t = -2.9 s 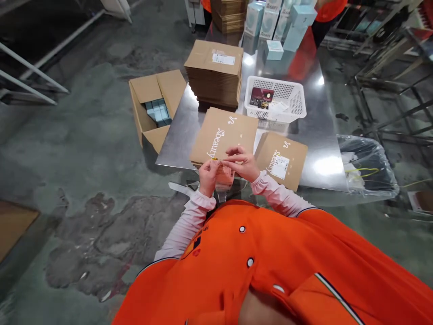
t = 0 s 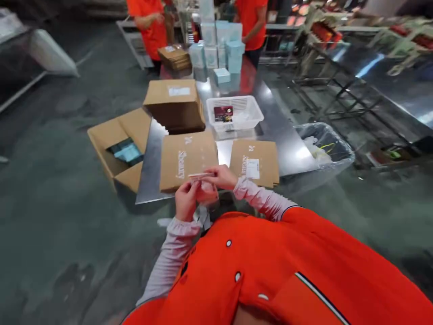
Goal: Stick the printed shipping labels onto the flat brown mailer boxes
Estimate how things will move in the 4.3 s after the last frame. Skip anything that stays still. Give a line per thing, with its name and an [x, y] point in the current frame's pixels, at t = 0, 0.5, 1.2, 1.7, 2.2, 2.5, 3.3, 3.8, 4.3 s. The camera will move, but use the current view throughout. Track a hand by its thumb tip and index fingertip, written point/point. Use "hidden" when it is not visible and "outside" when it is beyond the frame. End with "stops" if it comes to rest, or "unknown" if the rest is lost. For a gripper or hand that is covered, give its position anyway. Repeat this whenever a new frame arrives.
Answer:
strip of printed shipping labels: [205, 187] [196, 188] hidden hidden [204, 173] [204, 188] [189, 192] [173, 171] [171, 160]
flat brown mailer with script logo: [188, 159] [188, 159] [199, 148] [206, 140] [265, 160] [265, 160] [265, 160] [265, 160] hidden
flat brown mailer with script logo: hidden hidden hidden hidden [196, 160] [196, 160] [196, 160] [204, 162] [260, 149]
right hand: [200, 182]/[201, 179] [188, 167]/[191, 165] unknown

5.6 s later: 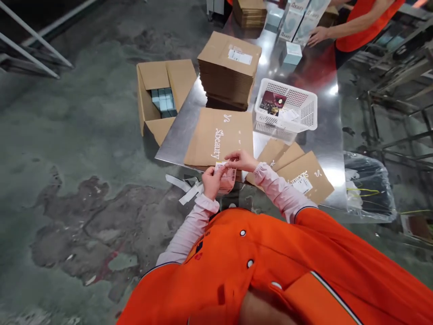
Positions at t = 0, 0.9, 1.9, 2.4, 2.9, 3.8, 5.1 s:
strip of printed shipping labels: [225, 177] [209, 190] [224, 157] [262, 172] [267, 167] [228, 193] [218, 181]
flat brown mailer with script logo: [220, 137] [220, 137] [270, 132] [316, 183] [301, 166] [290, 165] [290, 165]
left hand: [225, 167]/[221, 174] [205, 178]/[207, 181] [227, 146]/[224, 146] [274, 148]/[272, 150] [280, 154]/[277, 155] [227, 175]/[230, 179] [224, 175]/[220, 174]
right hand: [224, 166]/[224, 164] [219, 182]/[213, 175] [280, 163]/[280, 159] [323, 191]/[320, 195] [308, 173]/[308, 175] [228, 192]/[226, 184] [219, 157]/[222, 157]

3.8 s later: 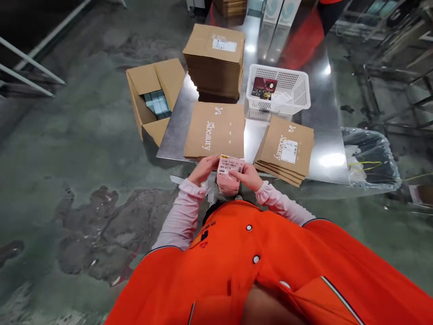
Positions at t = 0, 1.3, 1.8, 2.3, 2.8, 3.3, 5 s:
strip of printed shipping labels: [229, 174] [218, 167] [192, 167] [203, 141] [210, 150] [219, 164] [211, 120]
flat brown mailer with script logo: [215, 130] [215, 130] [215, 130] [221, 129] [284, 127] [285, 139] hidden
flat brown mailer with script logo: hidden hidden hidden hidden [219, 131] [219, 131] [281, 129]
left hand: [225, 157]/[230, 162] [223, 160]/[219, 160] [194, 169]/[197, 169] [198, 132]/[197, 129] unknown
right hand: [228, 172]/[226, 167] [217, 143]/[219, 143] [211, 165]/[207, 149] [237, 134]/[248, 130] [298, 139]/[302, 140] [215, 156]/[216, 152] [291, 145]/[301, 144]

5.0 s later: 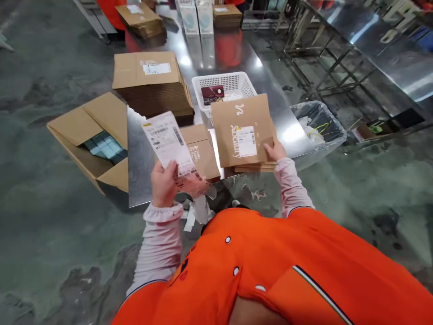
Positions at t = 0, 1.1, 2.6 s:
strip of printed shipping labels: [173, 152] [193, 186] [181, 164]
flat brown mailer with script logo: [244, 131] [242, 143] hidden
flat brown box with flaps: [200, 152] [200, 152] [250, 143]
left hand: [177, 159]/[176, 156] [195, 187]/[194, 187] [190, 182]/[185, 174]
right hand: [258, 141]/[265, 136] [184, 165]/[186, 164] [232, 163]/[236, 152]

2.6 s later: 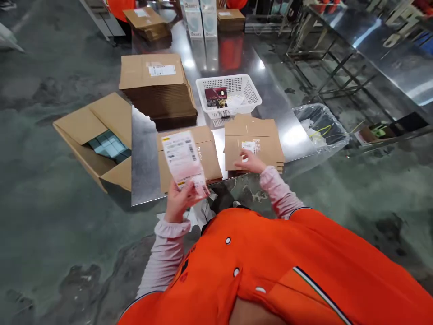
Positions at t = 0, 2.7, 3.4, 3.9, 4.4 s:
strip of printed shipping labels: [185, 163] [170, 157] [207, 190] [193, 192] [193, 191]
flat brown box with flaps: [196, 155] [241, 138] [252, 145] stops
left hand: [193, 181]/[189, 174] [175, 164]/[173, 160] [199, 183]/[199, 192] [183, 186]/[185, 195] [198, 206]/[199, 203]
right hand: [235, 164]/[238, 153] [255, 147]/[264, 141] [198, 182]/[201, 181] [185, 186]/[191, 183] [183, 156]/[186, 148]

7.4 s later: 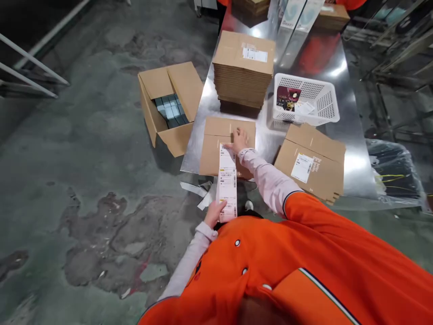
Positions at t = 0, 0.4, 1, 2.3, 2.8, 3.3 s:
strip of printed shipping labels: [227, 183] [205, 166] [224, 144] [223, 197] [224, 177] [225, 147]
flat brown box with flaps: [228, 144] [228, 144] [289, 142] [310, 158] stops
flat brown box with flaps: hidden hidden [230, 145] [230, 145] [227, 143] [293, 146]
left hand: [228, 200]/[226, 196] [204, 168]/[205, 169] [222, 153]/[222, 146] [219, 197]/[220, 197] unknown
right hand: [223, 142]/[229, 130] [228, 180]/[223, 172] [320, 157]/[325, 152] [222, 146]/[226, 134] [248, 161]/[250, 159] [323, 163]/[334, 158]

